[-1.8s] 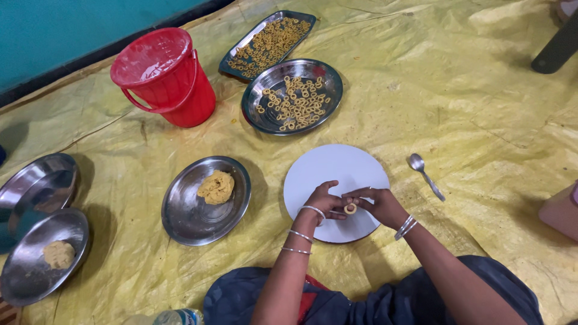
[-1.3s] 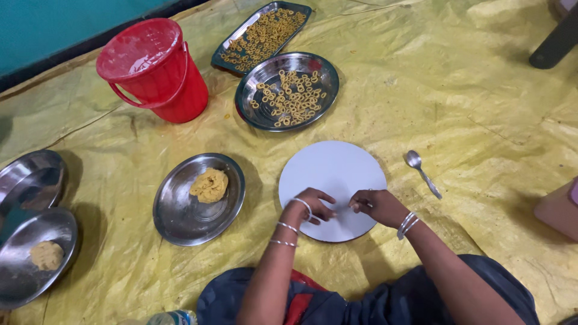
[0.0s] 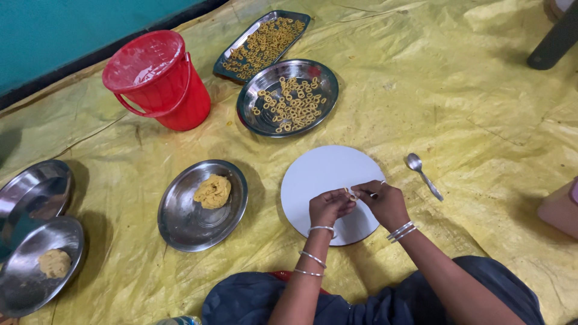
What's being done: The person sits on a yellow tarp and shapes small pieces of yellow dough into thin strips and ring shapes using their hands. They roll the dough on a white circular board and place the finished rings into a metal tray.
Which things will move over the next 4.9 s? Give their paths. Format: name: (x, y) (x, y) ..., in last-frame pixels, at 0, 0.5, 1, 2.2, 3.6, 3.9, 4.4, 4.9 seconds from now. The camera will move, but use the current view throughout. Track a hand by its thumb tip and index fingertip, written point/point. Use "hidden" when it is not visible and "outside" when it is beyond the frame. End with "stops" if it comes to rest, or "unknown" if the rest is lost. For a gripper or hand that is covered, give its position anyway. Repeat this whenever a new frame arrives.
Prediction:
small dough ring: (351, 195) (350, 196) (350, 214) hidden hidden hidden hidden hidden
rough lump of yellow dough: (213, 191) (213, 191) (213, 191) (213, 191) (204, 191) (202, 194) (194, 196) (199, 186)
left hand: (346, 193)/(347, 193) (349, 197)/(349, 194) (347, 210)/(346, 197) (250, 201)/(247, 192) (215, 203)/(219, 203) (217, 201)/(220, 199) (208, 195)/(217, 192) (192, 193)/(207, 183)
right hand: (356, 194)/(358, 189) (356, 198)/(357, 190) (357, 204)/(355, 201) (358, 204)/(361, 209) (220, 195)/(218, 181) (221, 197)/(209, 172) (214, 199)/(212, 192) (225, 165)/(225, 154)

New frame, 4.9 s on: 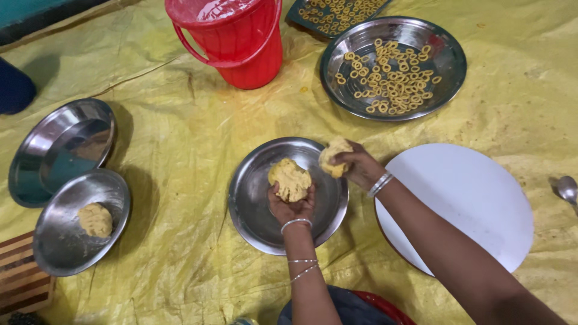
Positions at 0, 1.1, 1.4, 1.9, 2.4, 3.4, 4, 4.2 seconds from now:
long roll of yellow dough: (335, 157) (444, 191) (442, 195) (440, 202) (416, 186) hidden (449, 207) hidden
left hand: (273, 183)/(288, 171) (296, 185)/(299, 183) (299, 188)/(307, 185) (400, 222)/(394, 186) (392, 240)/(387, 186) (397, 239)/(392, 185) stops
right hand: (333, 160)/(326, 143) (425, 204)/(443, 182) (418, 154)/(431, 157) (447, 219)/(451, 191) (409, 191)/(416, 187) (402, 160)/(412, 162) (433, 213)/(459, 196) (420, 162)/(433, 165)

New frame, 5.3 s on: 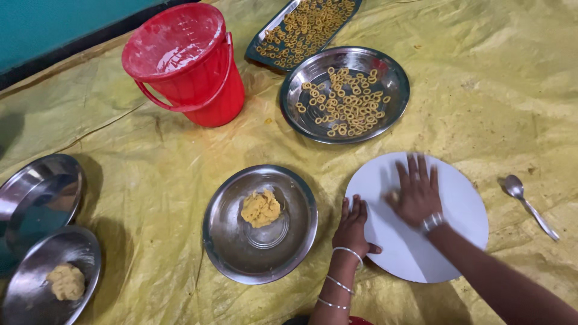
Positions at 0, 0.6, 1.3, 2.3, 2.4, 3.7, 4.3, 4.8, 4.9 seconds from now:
long roll of yellow dough: hidden (400, 173) (449, 219) hidden hidden (394, 205) (386, 175) (424, 244) (414, 229)
left hand: (378, 254)/(361, 200) (377, 252)/(359, 198) (361, 213)/(352, 217) (355, 225)/(352, 208) (354, 224)/(351, 208) (370, 240)/(350, 205) (367, 234)/(347, 201) (363, 237)/(344, 204) (361, 238)/(343, 207)
right hand: (384, 195)/(399, 163) (393, 142)/(419, 118) (441, 223)/(450, 207) (373, 184)/(386, 152) (373, 180)/(385, 150) (384, 230)/(392, 196) (368, 149)/(385, 126) (423, 308)/(417, 251) (409, 282)/(411, 229)

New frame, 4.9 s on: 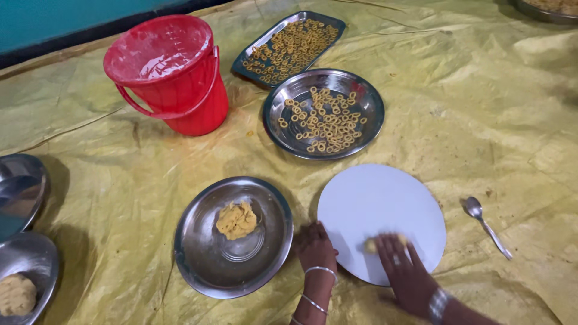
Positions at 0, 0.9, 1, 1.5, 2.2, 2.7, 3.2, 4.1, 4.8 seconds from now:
long roll of yellow dough: (385, 243) (374, 232) (362, 200) (367, 230) (395, 229) (390, 226) (387, 214) (396, 237) (360, 201)
left hand: (335, 250)/(318, 220) (341, 247)/(319, 218) (339, 245)/(319, 215) (334, 251)/(308, 214) (335, 258)/(308, 213) (336, 259)/(305, 214) (340, 261)/(310, 214) (340, 259)/(306, 214) (336, 258)/(307, 213)
right hand: (378, 295)/(381, 243) (365, 260)/(365, 214) (350, 201)/(363, 167) (346, 241)/(341, 226) (352, 258)/(350, 216) (346, 256)/(346, 211) (336, 233)/(340, 196) (416, 229)/(413, 224) (342, 167)/(357, 137)

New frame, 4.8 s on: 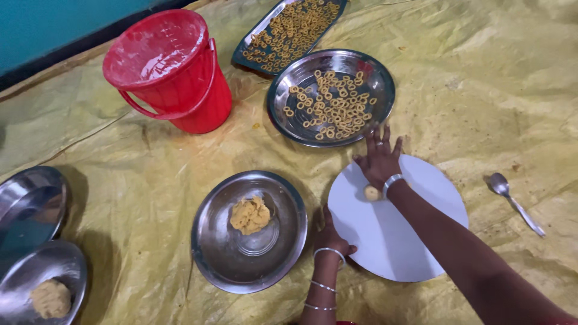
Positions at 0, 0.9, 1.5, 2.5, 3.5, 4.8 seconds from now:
long roll of yellow dough: (374, 192) (415, 224) (401, 237) (391, 246) (378, 247) (412, 228)
left hand: (352, 251)/(319, 207) (354, 251)/(320, 205) (353, 249)/(320, 205) (350, 247)/(316, 209) (373, 262)/(365, 220) (355, 214)/(364, 216)
right hand: (353, 158)/(368, 125) (369, 248)/(369, 207) (376, 276)/(377, 224) (390, 298)/(386, 242) (389, 262)/(388, 221) (409, 231)/(391, 211)

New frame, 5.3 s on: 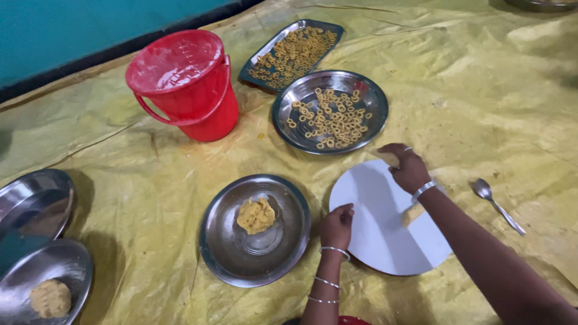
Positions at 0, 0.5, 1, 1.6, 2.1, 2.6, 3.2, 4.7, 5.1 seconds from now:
long roll of yellow dough: (413, 214) (413, 214) (413, 214) (399, 227) (418, 226) (422, 198) (423, 200) (426, 227) (405, 199)
short piece of yellow dough: (369, 190) (378, 168) (369, 171) (369, 166) stops
left hand: (353, 211)/(352, 205) (354, 215)/(354, 208) (351, 218)/(350, 208) (358, 247)/(339, 205) (357, 245)/(339, 205) (358, 246)/(341, 205) (359, 246)/(343, 209) (349, 238)/(331, 216) (348, 238)/(335, 213)
right hand: (387, 169)/(382, 147) (377, 168)/(374, 149) (385, 160)/(370, 155) (386, 230)/(404, 192) (384, 270)/(387, 222) (373, 202)/(389, 169) (371, 199)/(386, 170) (382, 250)/(382, 212) (403, 188)/(416, 159)

